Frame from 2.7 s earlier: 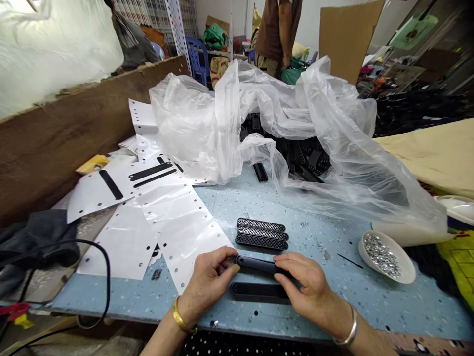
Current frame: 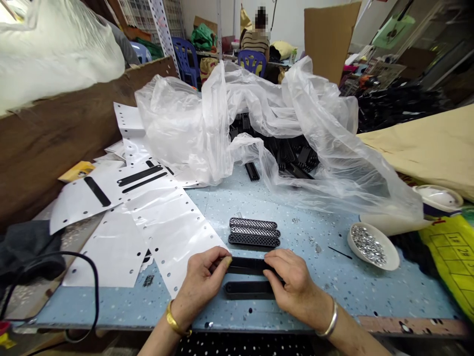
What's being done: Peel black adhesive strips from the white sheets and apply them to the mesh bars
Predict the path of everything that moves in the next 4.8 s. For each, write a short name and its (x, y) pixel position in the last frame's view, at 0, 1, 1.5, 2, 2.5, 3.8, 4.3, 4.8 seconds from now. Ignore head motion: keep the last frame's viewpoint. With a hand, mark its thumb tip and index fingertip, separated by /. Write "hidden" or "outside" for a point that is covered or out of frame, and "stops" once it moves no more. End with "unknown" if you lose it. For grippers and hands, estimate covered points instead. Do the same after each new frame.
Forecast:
white backing sheet with black strips: (176, 232) (176, 232) (176, 232) (176, 232) (158, 281) (177, 290) (170, 312) outside
black adhesive strip: hidden hidden hidden hidden hidden (166, 235) (159, 262) (145, 328)
left hand: (231, 259)/(234, 264) (232, 257)/(234, 263) (233, 256)/(233, 262) (204, 272)/(203, 248) (153, 353)/(171, 324) unknown
right hand: (271, 268)/(261, 266) (270, 268)/(265, 258) (287, 267)/(284, 256) (296, 271)/(288, 268) (250, 346)/(240, 321) outside outside outside

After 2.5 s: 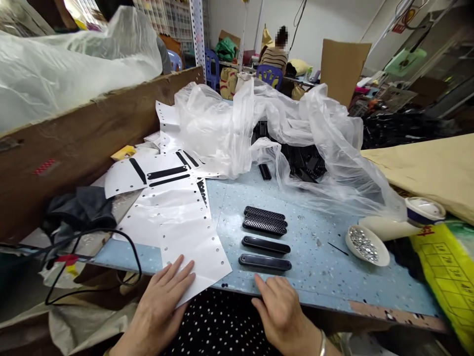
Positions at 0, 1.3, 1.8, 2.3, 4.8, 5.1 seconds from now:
white backing sheet with black strips: (190, 242) (202, 253) (197, 268) (187, 303) (177, 201) (177, 201)
black adhesive strip: hidden (199, 208) (192, 228) (184, 269) hidden (269, 259)
right hand: (260, 300)/(252, 281) (208, 318)/(221, 305) (212, 307)/(208, 306) (201, 319)/(194, 306) unknown

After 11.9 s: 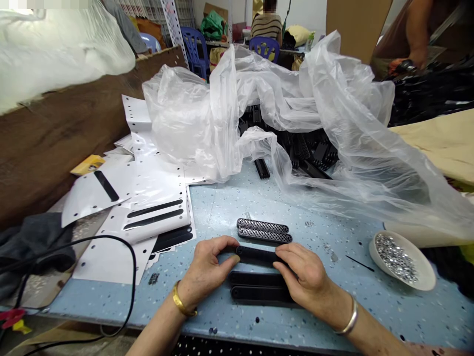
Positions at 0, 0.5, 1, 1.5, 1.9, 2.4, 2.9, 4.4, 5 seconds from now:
left hand: (236, 257)/(242, 249) (237, 256)/(243, 250) (237, 255)/(243, 248) (236, 255)/(242, 247) (236, 254)/(241, 246) (237, 247)/(242, 250) (238, 242)/(241, 250) (241, 244)/(241, 253) (242, 245)/(241, 253)

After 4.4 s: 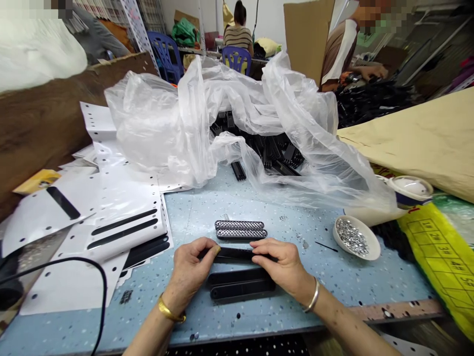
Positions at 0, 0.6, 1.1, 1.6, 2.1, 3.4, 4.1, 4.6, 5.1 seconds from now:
black adhesive strip: (236, 253) (236, 254) (237, 253) (242, 255) (247, 255) (245, 260) (243, 252) stops
black mesh bar: (236, 258) (236, 258) (236, 258) (236, 258) (246, 258) (245, 264) (243, 255) stops
thin black pick tool: (327, 246) (327, 246) (327, 246) (327, 246) (319, 243) (311, 297) (277, 255) stops
left hand: (218, 247)/(219, 256) (219, 247)/(220, 255) (219, 247)/(220, 255) (220, 247)/(220, 254) (236, 256)/(244, 249) (229, 351)/(247, 334) (259, 258)/(264, 262) (259, 257)/(264, 264) (260, 259)/(269, 260)
right hand: (255, 256)/(250, 255) (255, 252)/(251, 253) (256, 251)/(252, 253) (273, 244)/(265, 239) (328, 248)/(319, 248) (309, 293)/(303, 300) (281, 253)/(273, 259) (277, 252)/(273, 262) (275, 254)/(273, 262)

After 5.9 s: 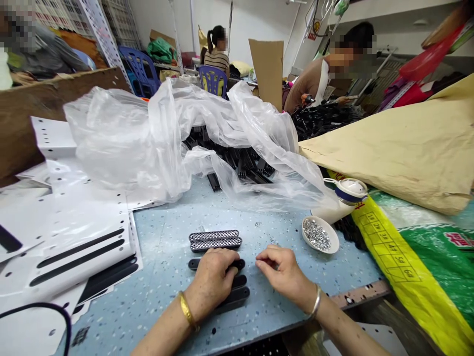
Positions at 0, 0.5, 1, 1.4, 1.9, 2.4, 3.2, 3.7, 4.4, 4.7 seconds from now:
black adhesive strip: (217, 264) (226, 267) (213, 268) (218, 265) (219, 264) (220, 263) (219, 263) (219, 263) (220, 266) (219, 268)
black mesh bar: (217, 267) (226, 272) (214, 274) (216, 273) (217, 271) (218, 270) (218, 269) (218, 270) stops
left hand: (233, 268)/(242, 266) (220, 271)/(231, 264) (200, 271)/(208, 276) (202, 274)/(210, 277) (202, 273)/(211, 276) (202, 273)/(211, 275) (203, 273)/(212, 274) (203, 272)/(211, 275) (202, 273)/(209, 274) (201, 274)/(205, 265)
right hand: (261, 260)/(258, 265) (242, 263)/(245, 270) (227, 262)/(231, 271) (242, 253)/(247, 263) (242, 251)/(247, 260) (242, 251)/(248, 261) (243, 251)/(249, 262) (243, 252)/(249, 263) (244, 255)/(246, 268) (248, 248)/(249, 266)

